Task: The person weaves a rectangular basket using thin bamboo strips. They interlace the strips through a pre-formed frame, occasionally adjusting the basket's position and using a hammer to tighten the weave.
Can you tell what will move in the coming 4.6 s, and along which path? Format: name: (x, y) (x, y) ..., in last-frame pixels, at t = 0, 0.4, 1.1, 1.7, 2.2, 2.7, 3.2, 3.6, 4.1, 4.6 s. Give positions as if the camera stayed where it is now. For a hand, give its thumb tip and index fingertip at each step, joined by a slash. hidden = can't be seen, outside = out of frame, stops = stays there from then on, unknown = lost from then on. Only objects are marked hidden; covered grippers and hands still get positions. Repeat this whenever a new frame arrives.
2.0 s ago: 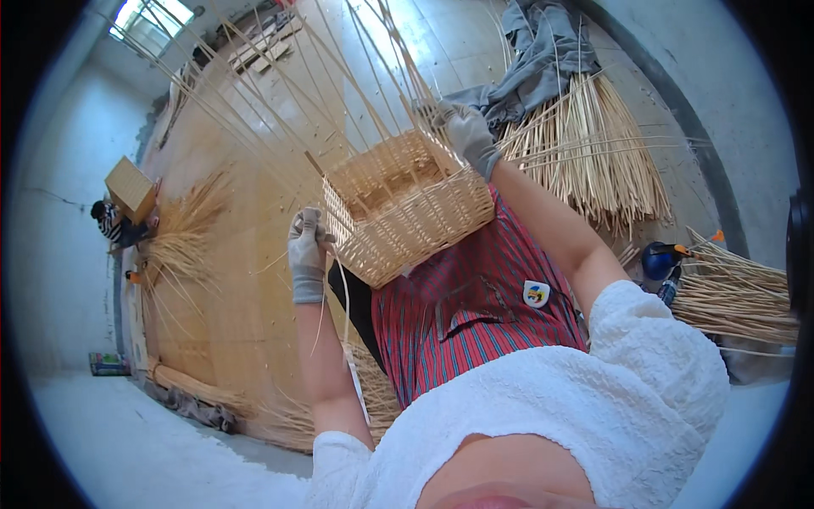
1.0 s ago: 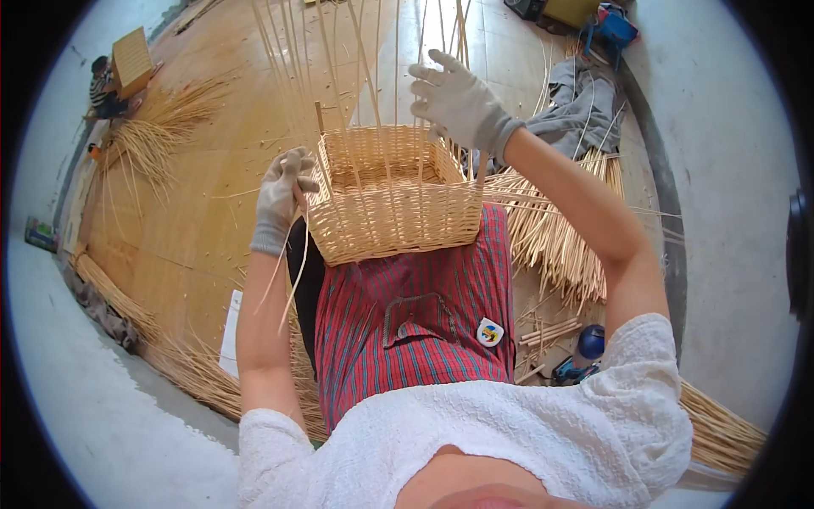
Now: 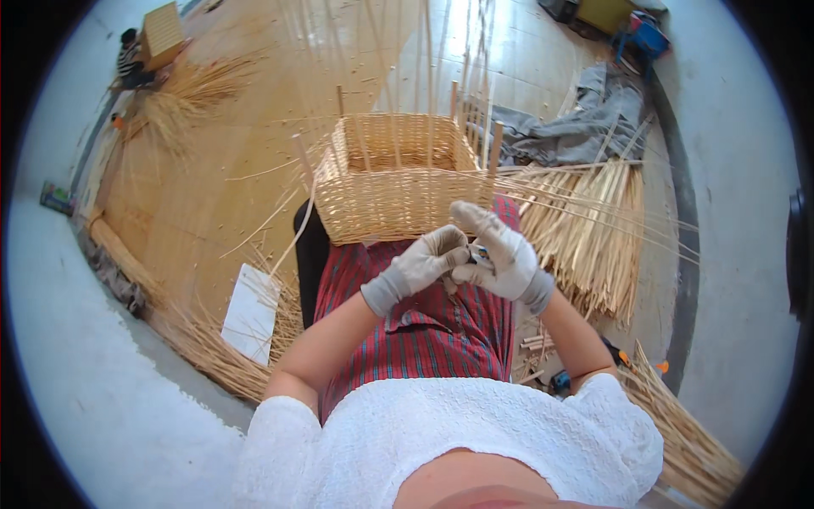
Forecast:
rectangular woven bamboo basket: (401, 181) (401, 181) (401, 181) (408, 182) (426, 183) (446, 186) (443, 175) stops
small tape measure: (480, 256) (471, 155) (522, 130) (468, 315) stops
left hand: (464, 252)/(471, 247) (359, 152)/(361, 156) (289, 141)/(290, 133) (295, 148)/(302, 179) (455, 268)/(438, 297) (490, 291)/(467, 314) (494, 273)/(480, 286) (509, 286)/(498, 295) (509, 288)/(497, 295) (511, 296)/(499, 304)
right hand: (459, 271)/(460, 208) (478, 177)/(469, 148) (518, 132)/(526, 130) (498, 171)/(511, 163) (591, 87)/(578, 106) (590, 115)/(585, 113) (586, 107)/(574, 114) (588, 114)/(580, 115) (591, 115)/(585, 115) (593, 120)/(588, 118)

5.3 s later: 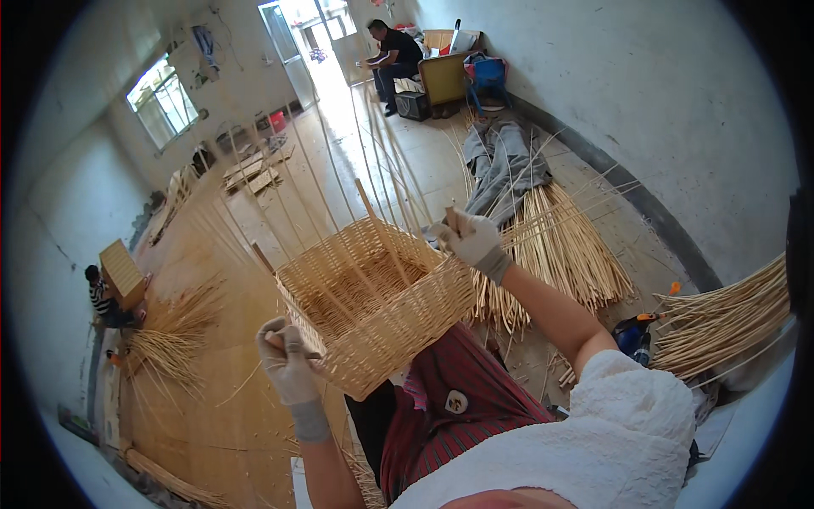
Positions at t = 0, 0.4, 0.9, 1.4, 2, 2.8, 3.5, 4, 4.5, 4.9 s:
rectangular woven bamboo basket: (371, 303) (358, 302) (329, 336) (326, 346) (390, 286) (394, 274) (385, 330) (371, 339) stops
left hand: (290, 330)/(280, 320) (412, 324)/(402, 299) (412, 283)/(380, 240) (346, 278)/(313, 244) (300, 262)/(312, 264) (301, 276)/(308, 280) (292, 362)/(295, 357) (383, 347)/(362, 330) (380, 381)/(364, 363) (315, 421)/(310, 408)
right hand: (434, 228)/(443, 226) (400, 258)/(407, 241) (470, 312)/(461, 303) (442, 198)/(438, 198) (432, 215)/(436, 226) (431, 205)/(439, 218) (442, 284)/(439, 279) (397, 328)/(414, 314) (379, 271)/(373, 261) (361, 262)/(364, 251)

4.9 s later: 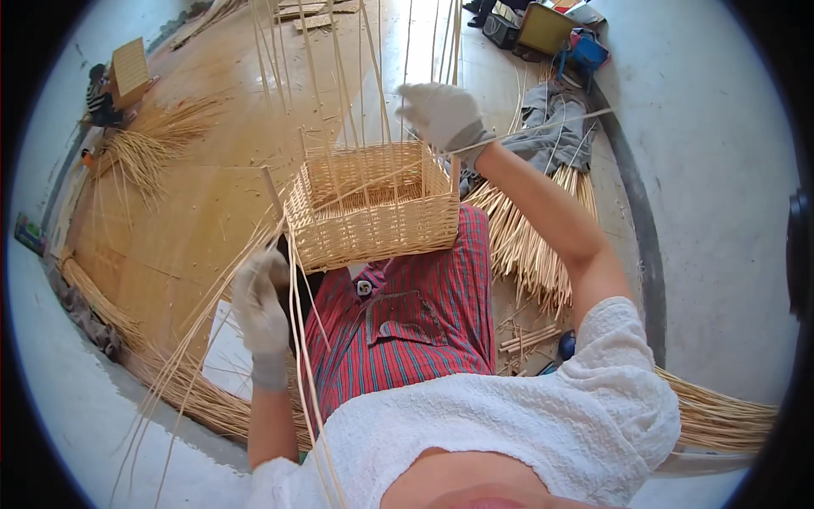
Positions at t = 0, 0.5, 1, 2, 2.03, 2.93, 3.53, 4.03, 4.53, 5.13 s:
left hand: (269, 268)/(269, 250) (295, 174)/(268, 154) (257, 134)/(251, 136) (245, 147)/(239, 143) (236, 150)/(232, 143) (281, 268)/(264, 251) (274, 271)/(273, 260) (374, 349)/(377, 317) (336, 250)/(332, 214) (332, 247)/(325, 209)
right hand: (398, 121)/(405, 114) (419, 132)/(428, 115) (436, 105)/(438, 109) (455, 121)/(453, 118) (470, 122)/(465, 120) (273, 323)/(251, 315) (393, 175)/(403, 166) (415, 201)/(412, 197) (399, 190)/(401, 187) (386, 168)/(387, 160)

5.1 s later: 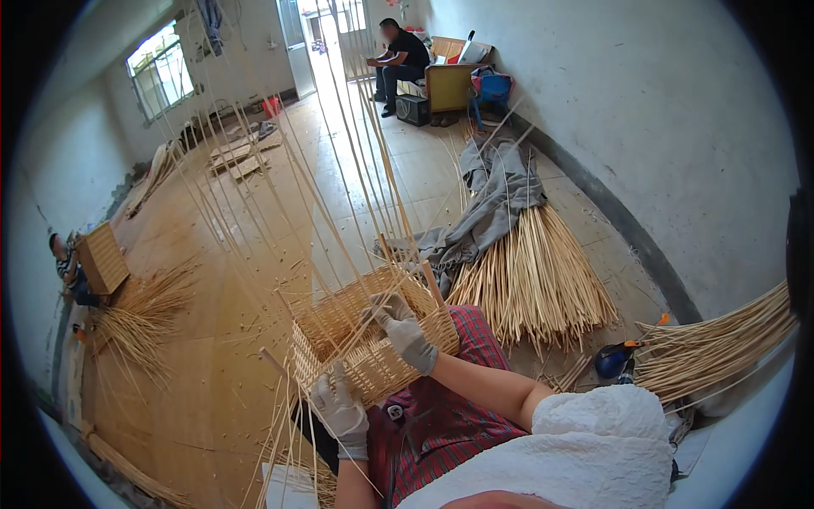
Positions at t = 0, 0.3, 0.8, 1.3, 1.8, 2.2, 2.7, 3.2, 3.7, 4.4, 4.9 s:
left hand: (355, 393)/(336, 365) (356, 392)/(338, 366) (353, 394)/(337, 365) (348, 389)/(333, 361) (351, 389)/(342, 365) (354, 384)/(347, 360) (373, 335)/(367, 335) (428, 343)/(415, 304) (443, 326)/(430, 310) (402, 410)/(399, 402) (350, 414)/(333, 408)
right hand: (374, 309)/(372, 301) (376, 309)/(373, 302) (377, 309)/(371, 304) (307, 312)/(288, 301) (358, 300)/(351, 277) (444, 309)/(438, 302) (358, 272)/(350, 243) (413, 239)/(409, 229) (452, 259)/(435, 271) (462, 314)/(458, 310) (451, 315)/(447, 312)

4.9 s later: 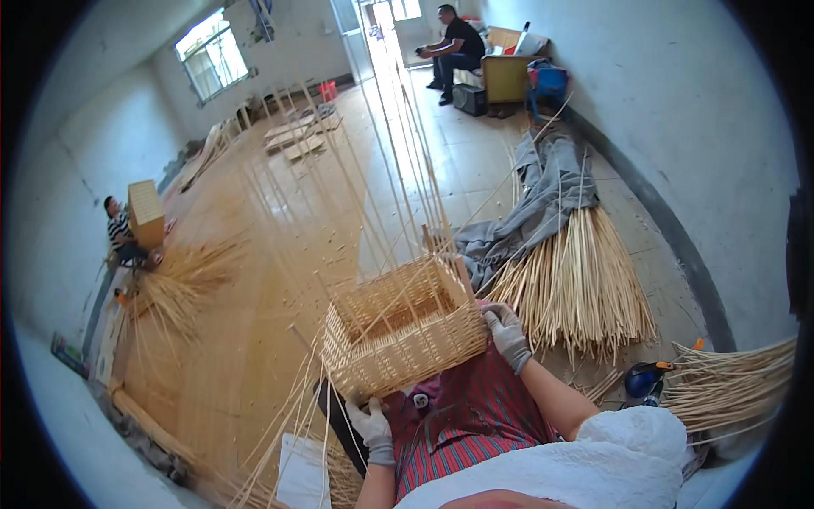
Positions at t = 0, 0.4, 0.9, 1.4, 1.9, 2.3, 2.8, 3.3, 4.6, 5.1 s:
left hand: (373, 399)/(357, 391) (377, 401)/(364, 393) (412, 404)/(407, 395) (398, 450)/(396, 437) (392, 450)/(389, 438) stops
right hand: (486, 312)/(483, 309) (488, 314)/(482, 313) (475, 352)/(471, 344) (486, 381)/(482, 379) (482, 381)/(476, 378) stops

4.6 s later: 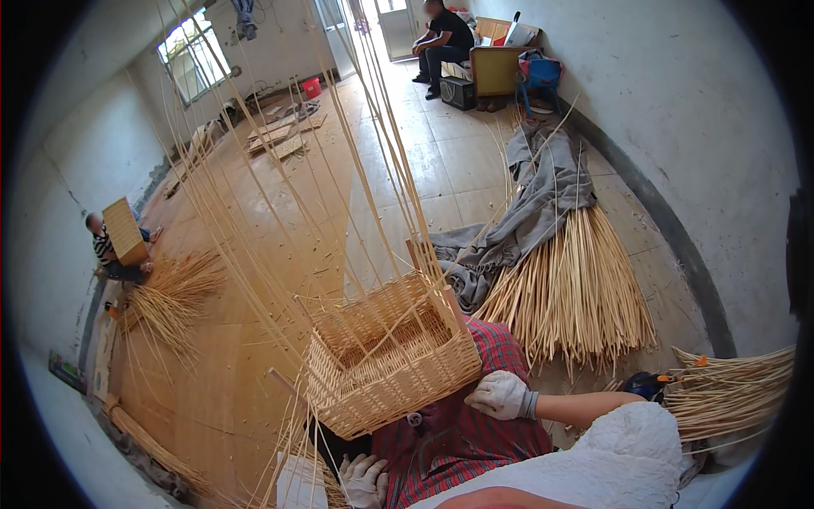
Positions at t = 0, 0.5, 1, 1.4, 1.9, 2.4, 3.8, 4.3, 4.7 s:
left hand: (385, 472)/(384, 461) (384, 472)/(384, 461) (390, 474)/(385, 464) (384, 473)/(383, 462) (383, 471)/(384, 461) (384, 471)/(384, 461) (385, 475)/(383, 462) (316, 425)/(307, 421) (328, 425)/(310, 403)
right hand: (474, 407)/(469, 401) (474, 406)/(470, 401) (475, 407)/(470, 401) (474, 406)/(470, 401) (474, 407)/(469, 401) (474, 406)/(470, 401) (473, 404)/(468, 399) (416, 446)/(411, 442) (330, 487)/(329, 476)

